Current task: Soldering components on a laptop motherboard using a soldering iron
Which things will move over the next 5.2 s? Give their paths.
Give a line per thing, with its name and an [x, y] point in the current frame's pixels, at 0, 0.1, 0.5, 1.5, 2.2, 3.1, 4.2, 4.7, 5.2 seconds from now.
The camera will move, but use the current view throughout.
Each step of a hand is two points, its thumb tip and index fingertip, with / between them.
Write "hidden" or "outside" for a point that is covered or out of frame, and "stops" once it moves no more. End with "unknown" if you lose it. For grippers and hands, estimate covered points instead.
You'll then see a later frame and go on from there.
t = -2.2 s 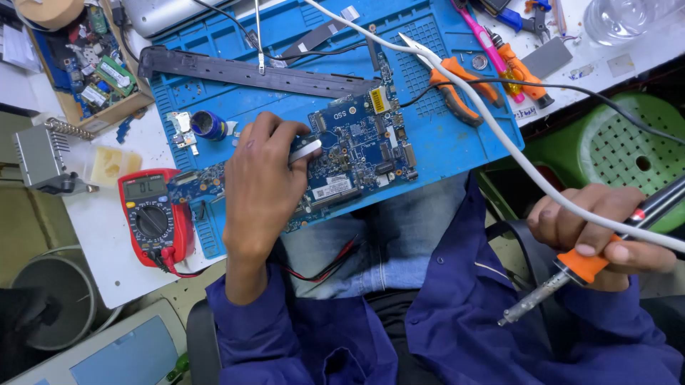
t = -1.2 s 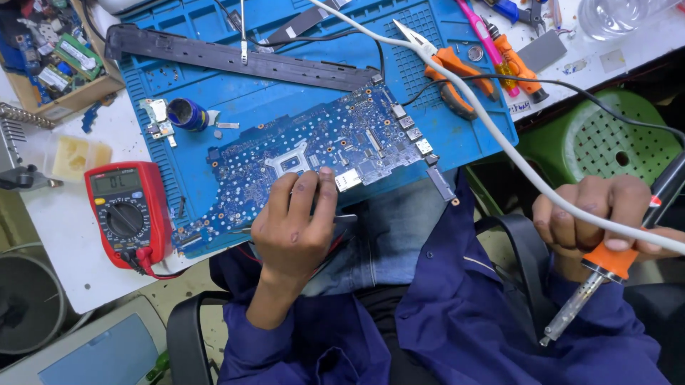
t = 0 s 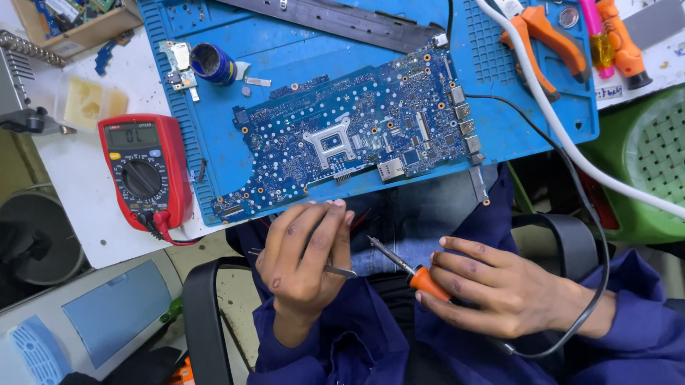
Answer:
orange and black soldering iron: [428, 283] [428, 282] [432, 278] [437, 275] [445, 275] [444, 275] [448, 268] stops
silver tweezers: [332, 269] [337, 272] [346, 280] [365, 288] [373, 296] hidden hidden hidden hidden
left hand: [348, 210]/[342, 204] [354, 211]/[347, 207] [364, 219]/[356, 214] [391, 277]/[376, 215] [399, 292]/[384, 226] [401, 233]/[426, 198] [384, 226]/[415, 192] [381, 221]/[417, 189] [370, 217]/[416, 188]
right hand: [441, 300]/[420, 297] [440, 298]/[420, 295] [443, 296]/[423, 291] [446, 294]/[429, 288] [453, 292]/[440, 286] [449, 300]/[440, 283] [452, 300]/[447, 274] [447, 293]/[447, 273] [448, 293]/[452, 271]

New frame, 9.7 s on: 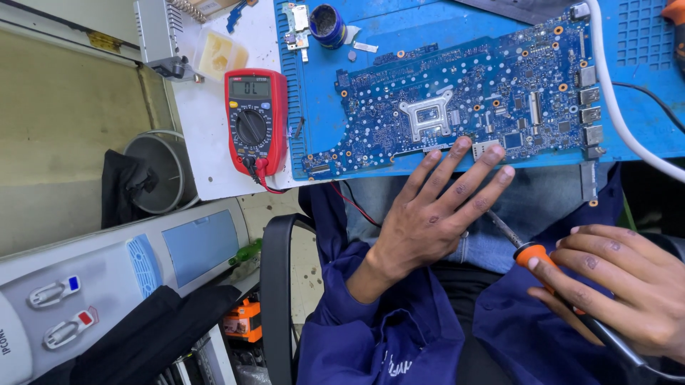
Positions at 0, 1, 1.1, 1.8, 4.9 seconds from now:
blue laptop motherboard: [447, 105] [446, 104] [446, 104] [448, 105] [474, 33]
left hand: [470, 200]/[510, 170] [381, 169]/[368, 143] [385, 167]/[356, 131] [404, 153]/[349, 102] [490, 136]/[483, 119]

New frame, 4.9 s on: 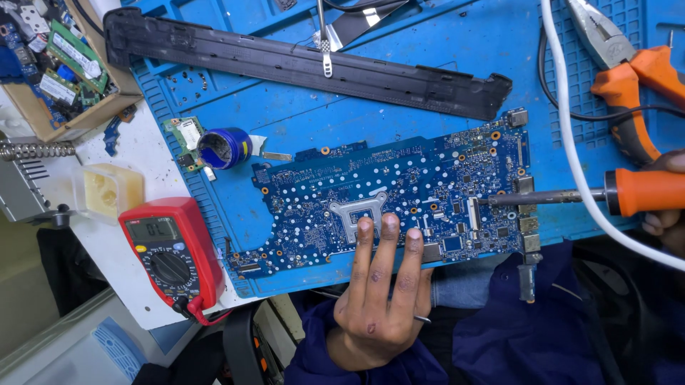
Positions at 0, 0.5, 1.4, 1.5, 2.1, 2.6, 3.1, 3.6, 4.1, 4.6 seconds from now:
orange and black soldering iron: hidden hidden [599, 209] [595, 213] [592, 213] [583, 228] [583, 221] [577, 209] [584, 206] [574, 200]
silver tweezers: [421, 319] [420, 323] [411, 332] stops
left hand: [429, 250]/[418, 234] [429, 252]/[417, 238] [421, 266]/[405, 244] [419, 266]/[403, 244] stops

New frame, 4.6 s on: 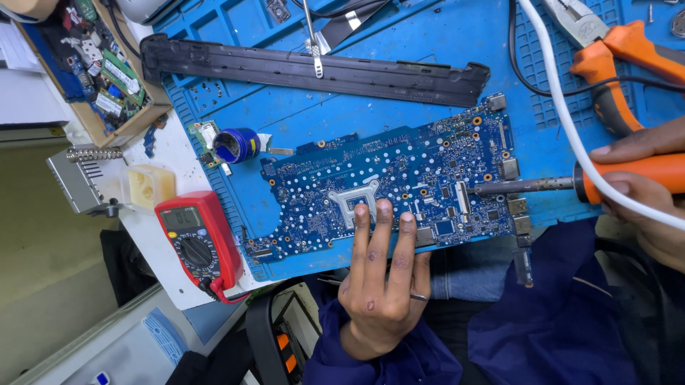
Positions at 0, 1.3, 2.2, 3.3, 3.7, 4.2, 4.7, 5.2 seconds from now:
orange and black soldering iron: [607, 181] [631, 136] [644, 180] [644, 190] [646, 191] [610, 85] [633, 144] [614, 159]
silver tweezers: [416, 297] outside [348, 149] stops
thin metal pry tool: [310, 27] [310, 27] outside [276, 252] outside [420, 355] [425, 368] [430, 381]
left hand: [428, 239]/[411, 218] [543, 365]/[555, 337] [339, 44]/[349, 22] [240, 278]/[221, 262] [283, 356]/[258, 375] [389, 306]/[401, 283] [420, 244]/[427, 232] [421, 342]/[426, 329]
right hand: [597, 192]/[590, 153] [622, 117]/[610, 126] [617, 154]/[630, 167] [612, 175]/[634, 173] [619, 170]/[630, 166] [576, 67]/[568, 75] [639, 136]/[627, 115] [587, 152]/[599, 131]

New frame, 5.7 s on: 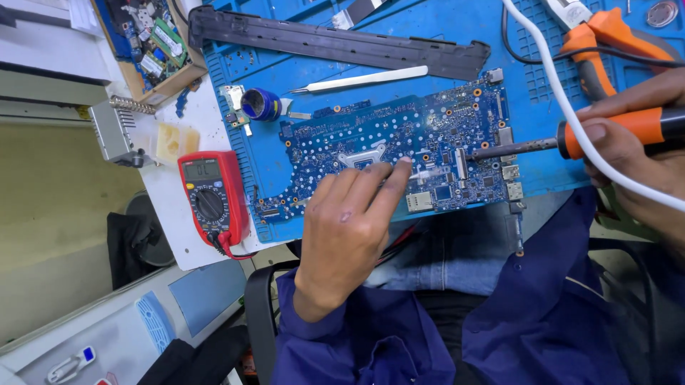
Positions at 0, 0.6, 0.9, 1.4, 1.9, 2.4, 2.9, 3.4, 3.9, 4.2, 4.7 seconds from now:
orange and black soldering iron: [594, 135] [590, 141] [591, 142] [591, 141] [587, 140] [586, 139] [587, 139] [586, 141] stops
thin metal pry tool: [417, 176] [325, 201] [345, 204] [348, 197] [342, 198] stops
left hand: [389, 182]/[407, 162] [416, 162]/[420, 159] [429, 163]/[426, 171] [432, 158]/[431, 170] [429, 162]/[433, 166] [428, 165]/[436, 164] [435, 161]/[437, 165] [428, 165]/[437, 164] [425, 165]/[436, 162] stops
right hand: [574, 128]/[572, 112] [576, 130]/[576, 116] [574, 132]/[572, 121] [576, 128]/[576, 120] [568, 124]/[567, 124] [572, 125]/[570, 118] [572, 131]/[574, 118] [577, 130]/[577, 120] [572, 127]/[579, 117] [569, 132]/[570, 120] [562, 131]/[558, 129]

